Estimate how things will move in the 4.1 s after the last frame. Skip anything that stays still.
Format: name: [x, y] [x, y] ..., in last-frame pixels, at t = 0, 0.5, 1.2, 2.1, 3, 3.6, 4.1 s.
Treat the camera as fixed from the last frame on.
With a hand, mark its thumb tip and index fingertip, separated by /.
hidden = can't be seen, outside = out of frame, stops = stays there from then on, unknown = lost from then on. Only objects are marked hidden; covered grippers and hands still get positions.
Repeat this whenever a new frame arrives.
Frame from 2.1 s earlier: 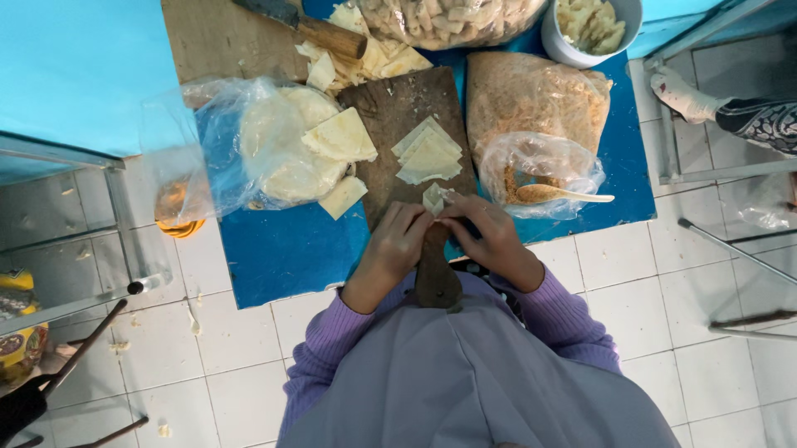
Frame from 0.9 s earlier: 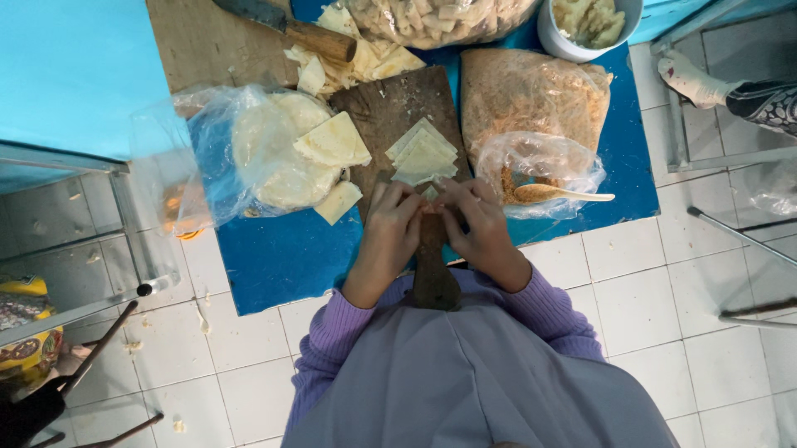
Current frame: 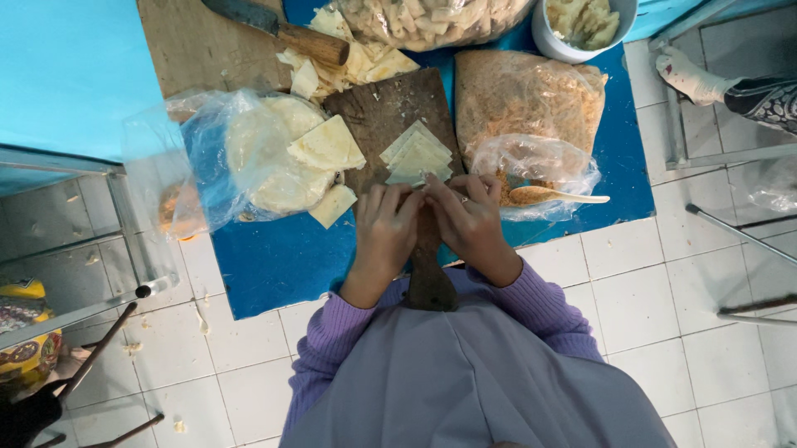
cream plastic spoon: [554, 195] [554, 195] [554, 195] [554, 195] [554, 195] outside outside
thin pastry wrapper: [423, 188] [415, 225] outside hidden hidden hidden hidden
thin pastry wrapper: [420, 158] [420, 158] [420, 158] [420, 158] outside outside outside
left hand: [417, 206]/[420, 192] [399, 238]/[404, 219] outside outside outside outside outside
right hand: [433, 200]/[428, 175] [426, 230]/[425, 213] outside/[348, 352] unknown

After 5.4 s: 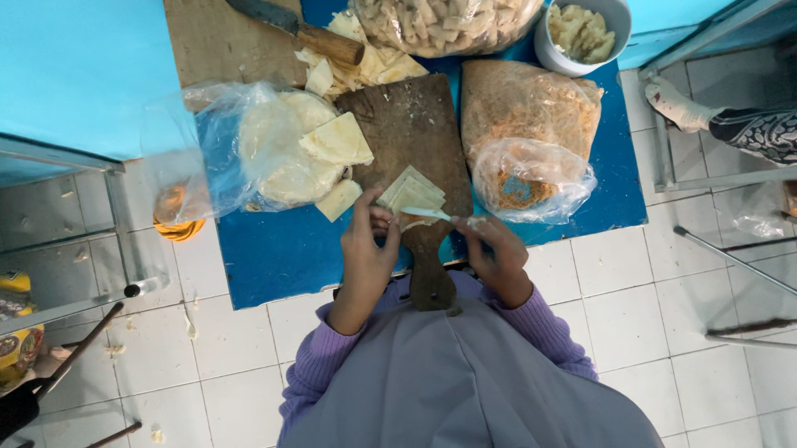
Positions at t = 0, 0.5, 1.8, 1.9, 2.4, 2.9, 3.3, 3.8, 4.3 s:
cream plastic spoon: [432, 214] [521, 212] [529, 198] stops
thin pastry wrapper: [411, 202] [414, 208] [416, 213] [414, 215] [409, 214] [407, 211] [406, 200] [401, 191] [400, 184]
left hand: [394, 219]/[379, 190] [398, 218]/[388, 194] [408, 223]/[409, 210] [407, 224]/[407, 209] [409, 233]/[408, 217] [399, 224]/[405, 213] [401, 219]/[401, 207] [396, 216]/[401, 206] [395, 205]/[395, 197]
right hand: [466, 224]/[476, 222] [548, 225]/[579, 229] [426, 225]/[435, 202] [421, 228]/[426, 208] [427, 233]/[420, 206] [420, 221]/[416, 195] [420, 217]/[411, 196] [417, 208]/[409, 177] [414, 203]/[403, 174]

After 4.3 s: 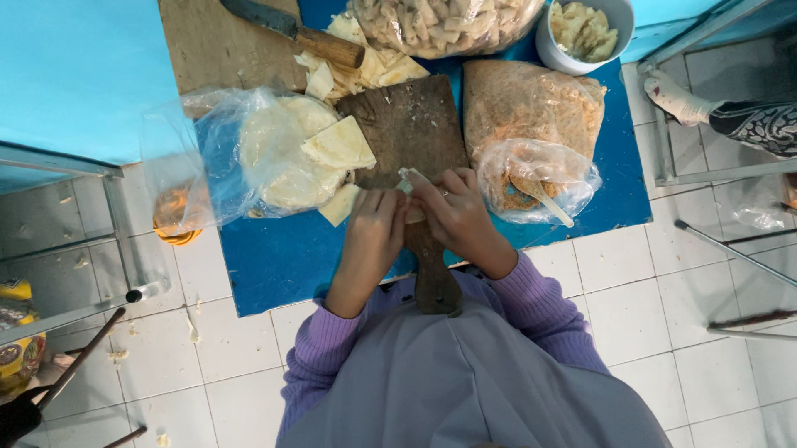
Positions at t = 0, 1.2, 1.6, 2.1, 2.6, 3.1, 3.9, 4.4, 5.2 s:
cream plastic spoon: [542, 197] [542, 197] [542, 197] [542, 197] [542, 197] [535, 195] [529, 195] [478, 211] [501, 206]
thin pastry wrapper: [406, 185] [426, 204] [426, 210] [418, 216] hidden hidden hidden hidden hidden
thin pastry wrapper: [417, 193] [417, 193] [417, 193] [417, 193] [417, 193] [417, 193] [422, 201] [415, 222] [417, 222]
left hand: [400, 206]/[401, 199] [431, 213]/[424, 194] [421, 219]/[415, 186] [421, 223]/[416, 209] [401, 206]/[401, 198] [399, 214]/[386, 199] [401, 207]/[393, 202] [399, 226]/[388, 209] [397, 220]/[393, 207]
right hand: [420, 204]/[409, 175] [442, 212]/[455, 153] [436, 217]/[459, 168] [433, 225]/[449, 207] [572, 28]/outside [544, 196]/[553, 183] [543, 198]/[555, 193] [506, 213]/[518, 200] [529, 216]/[546, 213]

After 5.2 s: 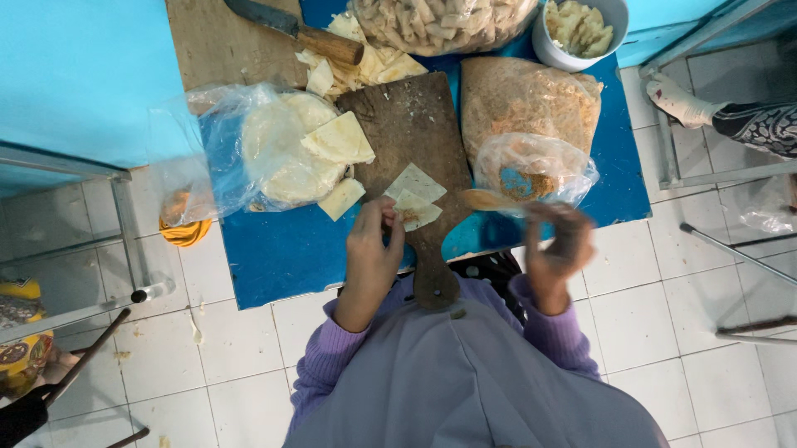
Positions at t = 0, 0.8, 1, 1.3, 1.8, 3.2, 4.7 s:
cream plastic spoon: [501, 202] [537, 191] stops
thin pastry wrapper: [415, 213] [417, 210] [416, 211] [414, 218] [412, 212] [400, 191] [426, 195]
left hand: [396, 216]/[392, 203] [409, 222]/[407, 214] [409, 223]/[408, 214] [409, 220]/[407, 208] [412, 229]/[411, 215] [402, 216]/[404, 207] [426, 202]/[401, 161]
right hand: [529, 211]/[546, 208] [440, 212]/[444, 191] [438, 215]/[444, 184] [427, 219]/[436, 192] [424, 234]/[420, 206] [420, 211]/[409, 184] [437, 200]/[430, 152]

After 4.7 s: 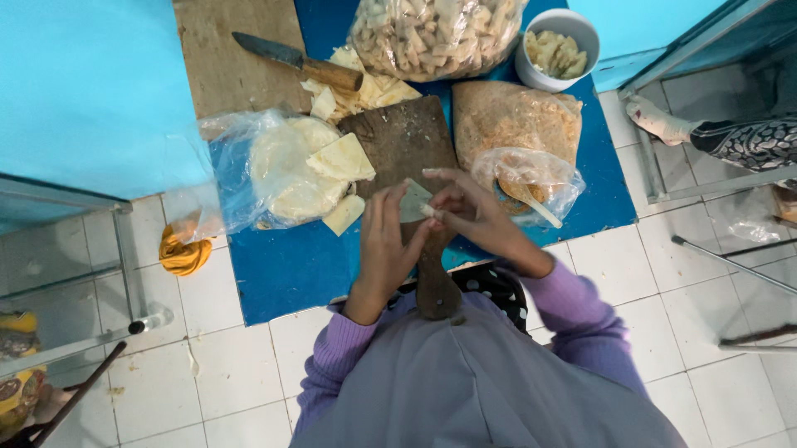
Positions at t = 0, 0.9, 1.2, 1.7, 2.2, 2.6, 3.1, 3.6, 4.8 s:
cream plastic spoon: [529, 200] [533, 203] [540, 203] [543, 207] [448, 236] [443, 245] [546, 205] [525, 208] [525, 208]
thin pastry wrapper: [413, 199] [413, 199] [413, 199] [442, 226] [410, 237] [413, 235] [417, 235] [413, 234] [409, 229]
left hand: [429, 218]/[404, 181] [403, 216]/[392, 208] [403, 217]/[395, 214] [427, 222]/[418, 212] [398, 248]/[382, 219] [394, 247]/[379, 225] [400, 243]/[400, 233] [407, 249]/[403, 234] [411, 251]/[410, 238]
right hand: [439, 216]/[430, 172] [540, 225]/[552, 209] [544, 217]/[558, 203] [562, 216]/[579, 202] [474, 239]/[483, 229] [470, 260]/[470, 260] [555, 225]/[567, 208] [433, 238]/[435, 216] [423, 251]/[421, 230]

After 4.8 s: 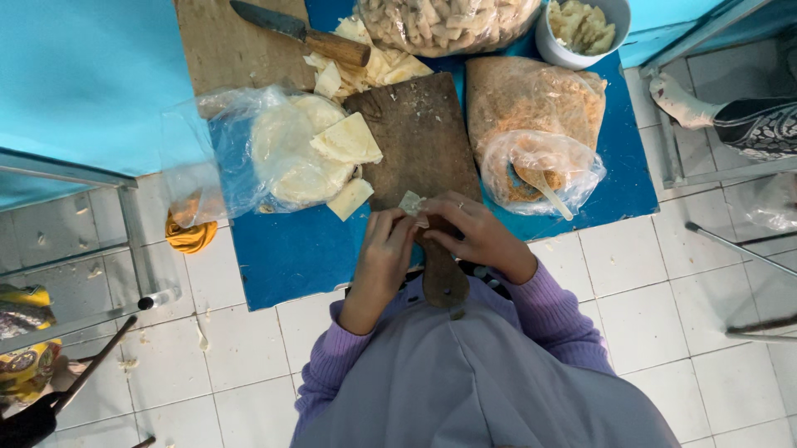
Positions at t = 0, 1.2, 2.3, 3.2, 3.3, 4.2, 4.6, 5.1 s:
small stack of cut pastry wrappers: [350, 198] [350, 198] [350, 198] [357, 191] [357, 190] [363, 190] [409, 193] [409, 150]
left hand: [415, 231]/[414, 217] [402, 213]/[406, 207] [407, 209]/[400, 184] [355, 206]/[343, 189] [359, 205]/[343, 188] [369, 194]/[362, 185] [397, 185]/[399, 178] [411, 153]/[410, 152]
right hand: [428, 231]/[426, 209] [419, 207]/[409, 183] [421, 203]/[421, 157] [540, 38]/outside [504, 102]/[526, 44] [411, 190]/[406, 171] [423, 188]/[430, 132] [418, 151]/[426, 116]

